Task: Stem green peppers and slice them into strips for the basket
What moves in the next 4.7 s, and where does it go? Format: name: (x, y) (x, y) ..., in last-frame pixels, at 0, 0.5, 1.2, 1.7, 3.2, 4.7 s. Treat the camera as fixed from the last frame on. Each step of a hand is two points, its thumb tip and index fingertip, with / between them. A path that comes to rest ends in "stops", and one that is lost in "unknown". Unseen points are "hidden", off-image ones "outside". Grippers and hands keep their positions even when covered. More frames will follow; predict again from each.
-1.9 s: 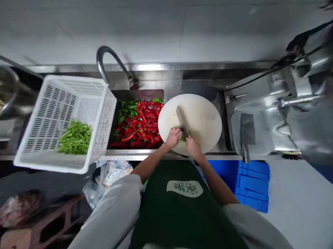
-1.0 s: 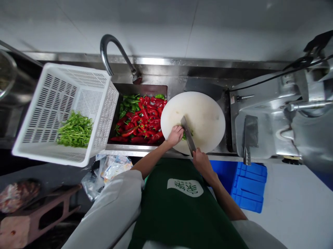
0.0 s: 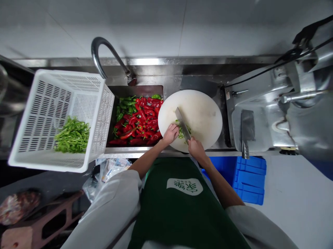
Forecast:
steel cleaver with black handle: (183, 125) (186, 125) (182, 132) (181, 134) (185, 137) (184, 139)
left hand: (179, 130)/(181, 131) (177, 129)/(178, 129) (179, 131)/(179, 134) (177, 132)/(177, 135) (179, 136)/(180, 136) (177, 138)/(180, 137)
right hand: (189, 141)/(190, 142) (192, 142)/(193, 144) (188, 147)/(189, 149) (188, 150)/(188, 151) (194, 150)/(196, 151) (195, 154)/(196, 155)

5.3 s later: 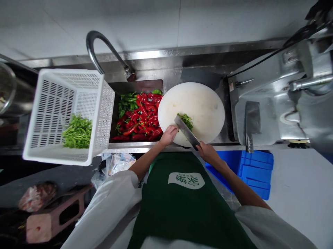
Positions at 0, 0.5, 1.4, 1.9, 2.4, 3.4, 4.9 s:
steel cleaver with black handle: (187, 132) (186, 134) (195, 136) (218, 135) (185, 134) (99, 131) (147, 127)
sliced green pepper: (185, 123) (185, 123) (188, 122) (186, 124) (188, 127) (55, 143) hidden
left hand: (177, 132)/(179, 131) (177, 131)/(179, 130) (185, 135)/(188, 126) (184, 126)/(183, 114) (189, 125)/(185, 116) (40, 133)/(28, 134) (101, 121)/(49, 97)
right hand: (196, 146)/(198, 148) (196, 148)/(198, 150) (204, 149)/(204, 147) (231, 153)/(230, 150) unknown

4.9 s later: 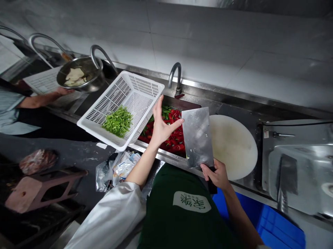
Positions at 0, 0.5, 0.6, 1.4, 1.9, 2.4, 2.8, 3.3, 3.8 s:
steel cleaver with black handle: (198, 138) (208, 133) (211, 134) (246, 166) (253, 184) (261, 203) (270, 195) (226, 161) (239, 140)
dark rectangular sharpening stone: (237, 114) (237, 114) (237, 114) (237, 114) (237, 114) (249, 108) (215, 134) (213, 141) (213, 141)
left hand: (183, 121)/(163, 94) (207, 153)/(187, 119) (195, 138)/(177, 118) (202, 113)/(205, 110) (227, 116)/(239, 107) (251, 112)/(250, 102) (220, 145)/(216, 130) (238, 164)/(244, 154) (240, 149)/(250, 142)
right hand: (201, 163)/(207, 172) (208, 157)/(211, 164) (210, 157)/(214, 165) (247, 187)/(244, 189) unknown

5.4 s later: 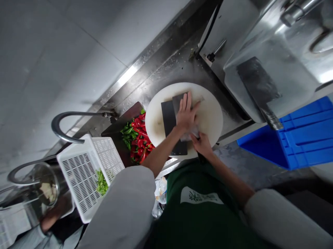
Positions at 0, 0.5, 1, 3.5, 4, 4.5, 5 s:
steel cleaver with black handle: (186, 119) (189, 131) (182, 111) (168, 147) (168, 149) (161, 127) (162, 130)
left hand: (198, 126)/(202, 114) (197, 123)/(200, 111) (195, 111)/(197, 101) (161, 148)/(158, 145) (167, 159)/(166, 157) (162, 134)/(162, 134) (163, 147)/(163, 141)
right hand: (192, 144)/(194, 148) (191, 139)/(194, 142) (188, 129)/(190, 133) (147, 153)/(151, 151) (153, 147)/(158, 145) (150, 120)/(148, 115) (153, 135)/(149, 125)

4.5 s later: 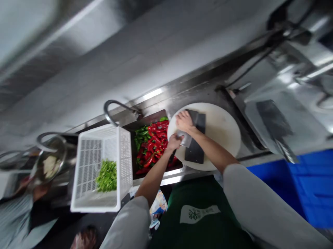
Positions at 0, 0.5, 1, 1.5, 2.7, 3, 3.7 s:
steel cleaver with black handle: (186, 129) (187, 132) (189, 124) (186, 138) (185, 144) (187, 121) (185, 130)
left hand: (185, 136)/(185, 136) (184, 147)/(183, 143) (184, 142)/(184, 138) (182, 148)/(181, 149) (181, 154)/(179, 154) (182, 136)/(182, 137) (181, 143)/(179, 144)
right hand: (179, 121)/(178, 117) (177, 134)/(176, 126) (180, 130)/(179, 120) (176, 137)/(175, 129) (174, 142)/(172, 135) (176, 126)/(175, 118) (175, 133)/(173, 127)

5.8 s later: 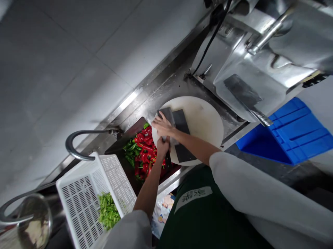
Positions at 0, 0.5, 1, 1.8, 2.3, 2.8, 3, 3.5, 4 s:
steel cleaver with black handle: (168, 127) (167, 124) (171, 137) (168, 126) (169, 127) (167, 121) (173, 151) (173, 139) (170, 129)
left hand: (172, 139)/(169, 144) (170, 138)/(168, 142) (173, 149)/(170, 153) (171, 141)/(169, 145) (172, 142)/(170, 147) (169, 134)/(168, 138) (174, 166)/(172, 167) (173, 154)/(170, 157) (171, 142)/(170, 145)
right hand: (159, 133)/(154, 129) (158, 131)/(154, 128) (160, 140)/(156, 136) (160, 132)/(157, 129) (160, 133)/(156, 130) (159, 125)/(156, 123) (162, 155)/(160, 153) (161, 144)/(158, 141) (160, 132)/(156, 130)

